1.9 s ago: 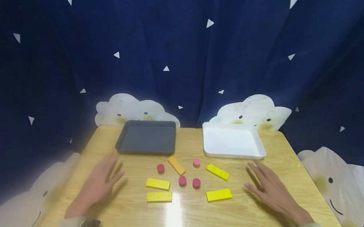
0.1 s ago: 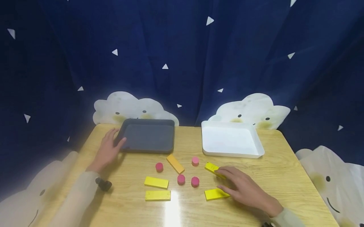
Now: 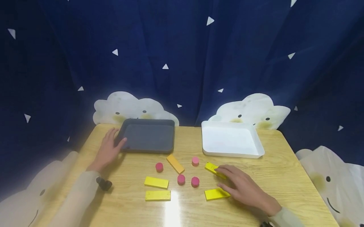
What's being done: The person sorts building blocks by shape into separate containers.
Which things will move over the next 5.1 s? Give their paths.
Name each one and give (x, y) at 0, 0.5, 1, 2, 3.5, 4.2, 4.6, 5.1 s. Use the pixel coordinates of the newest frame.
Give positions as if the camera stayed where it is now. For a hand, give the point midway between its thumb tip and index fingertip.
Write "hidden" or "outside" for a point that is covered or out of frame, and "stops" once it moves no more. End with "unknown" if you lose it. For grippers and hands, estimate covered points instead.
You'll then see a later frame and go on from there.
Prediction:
yellow rectangular block: (216, 170) (216, 170) (216, 170) (216, 170) (205, 159) (187, 142) (174, 134) (160, 127)
left hand: (123, 133) (125, 133) (127, 135) (129, 138) unknown
right hand: (217, 177) (217, 171) (216, 170) (217, 171) (206, 159) (189, 141) (177, 134) (162, 127)

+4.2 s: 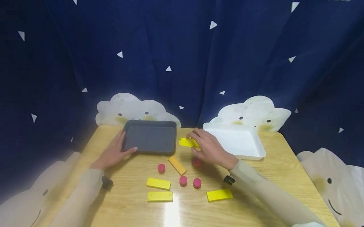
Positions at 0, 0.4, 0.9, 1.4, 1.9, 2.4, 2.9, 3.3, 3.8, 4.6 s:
yellow rectangular block: (189, 143) (176, 135) (163, 128) (152, 126) (148, 125) (147, 126) stops
right hand: (191, 142) (179, 135) (165, 128) (155, 125) (151, 124) (150, 124) (150, 125) (149, 124) (150, 125) (148, 128)

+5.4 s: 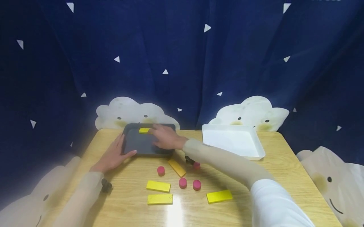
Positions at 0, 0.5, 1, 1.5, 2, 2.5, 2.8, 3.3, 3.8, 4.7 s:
yellow rectangular block: (220, 196) (220, 196) (220, 196) (220, 196) (220, 196) (220, 196) (220, 196) (219, 197) (221, 198) (227, 202)
right hand: (152, 139) (163, 144) (182, 150) (198, 160) (211, 172) (213, 189) (215, 196) (215, 198) (217, 199) (224, 203)

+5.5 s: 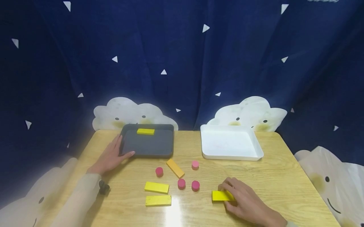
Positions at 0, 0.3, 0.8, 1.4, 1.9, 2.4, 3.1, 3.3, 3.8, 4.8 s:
yellow rectangular block: (225, 196) (221, 192) (216, 180) (200, 162) (185, 150) (172, 138) (162, 129) (160, 129) (160, 130) (160, 133)
right hand: (223, 197) (219, 192) (215, 180) (201, 162) (187, 150) (173, 138) (163, 130) (161, 129) stops

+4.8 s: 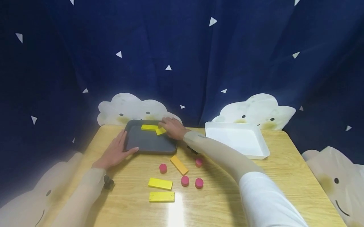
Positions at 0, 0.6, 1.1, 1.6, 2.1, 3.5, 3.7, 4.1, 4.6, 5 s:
right hand: (165, 129) (165, 129) (165, 129) (164, 130) (169, 130) (178, 148) (178, 153) (179, 161) stops

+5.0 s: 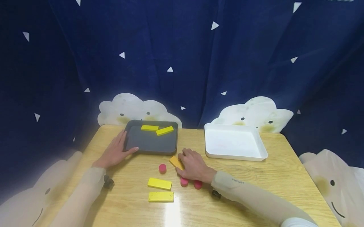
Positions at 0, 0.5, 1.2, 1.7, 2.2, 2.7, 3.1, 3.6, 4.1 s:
orange rectangular block: (178, 165) (179, 164) (180, 164) (181, 163) (181, 160) (177, 155) (172, 149) (163, 142) (150, 135)
right hand: (179, 164) (182, 165) (182, 164) (182, 163) (184, 160) (180, 155) (176, 149) (165, 142) (154, 135)

